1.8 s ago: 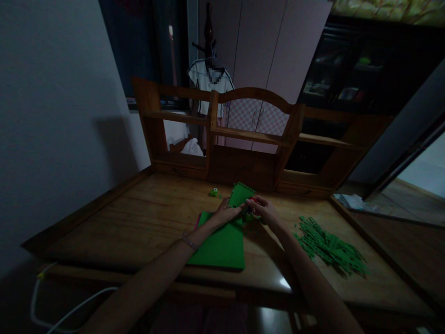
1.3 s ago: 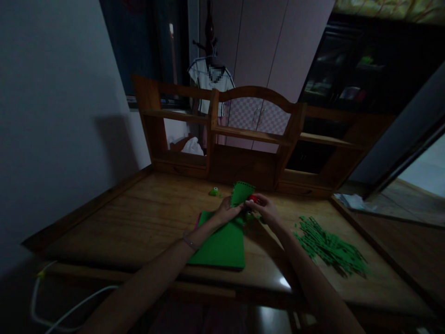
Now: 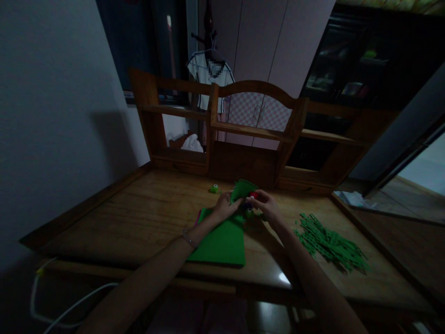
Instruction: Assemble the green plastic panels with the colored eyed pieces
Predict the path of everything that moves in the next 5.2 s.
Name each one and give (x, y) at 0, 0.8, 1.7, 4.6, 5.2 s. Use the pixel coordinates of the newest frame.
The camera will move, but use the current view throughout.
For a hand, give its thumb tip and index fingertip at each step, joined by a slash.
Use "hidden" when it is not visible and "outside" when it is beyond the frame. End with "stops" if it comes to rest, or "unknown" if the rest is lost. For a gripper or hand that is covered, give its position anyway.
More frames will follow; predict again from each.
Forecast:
small green sheet with punched edges: (242, 192) (243, 190) (243, 191) (221, 179) (233, 183)
left hand: (244, 199)/(243, 200) (249, 202)/(252, 196) (247, 199)/(250, 199) (226, 183)/(237, 186) (241, 189)/(243, 196)
right hand: (251, 199)/(252, 196) (253, 195)/(253, 196) (253, 197)/(252, 193) (261, 188)/(257, 193) (262, 189)/(258, 188)

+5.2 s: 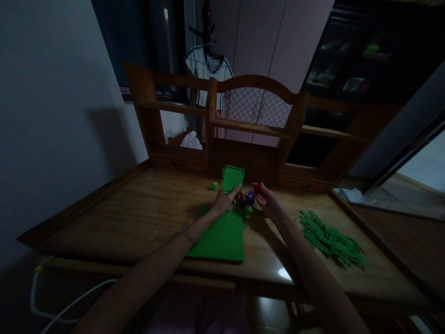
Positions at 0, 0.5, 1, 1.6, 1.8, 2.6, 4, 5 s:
small green sheet with punched edges: (232, 180) (239, 184) (241, 185) (241, 187) (242, 186) (241, 190) (242, 192) hidden
left hand: (240, 186)/(242, 193) (245, 191)/(247, 191) (245, 192)/(247, 194) (246, 195)/(248, 193) (247, 197)/(249, 196) (247, 201)/(249, 201) (248, 203)/(249, 202) unknown
right hand: (261, 186)/(258, 185) (255, 191)/(254, 186) (254, 193)/(252, 187) (253, 193)/(251, 190) (253, 194)/(251, 191) (253, 193)/(253, 191) stops

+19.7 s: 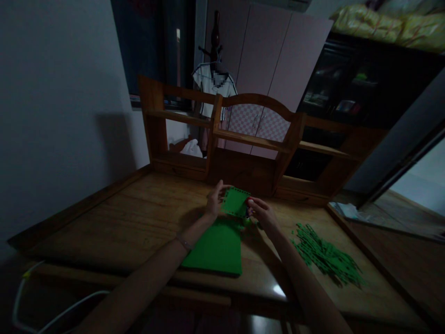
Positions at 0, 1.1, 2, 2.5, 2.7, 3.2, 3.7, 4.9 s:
small green sheet with punched edges: (236, 202) (238, 215) (238, 217) (236, 220) (236, 219) (237, 220) (237, 218) (236, 214)

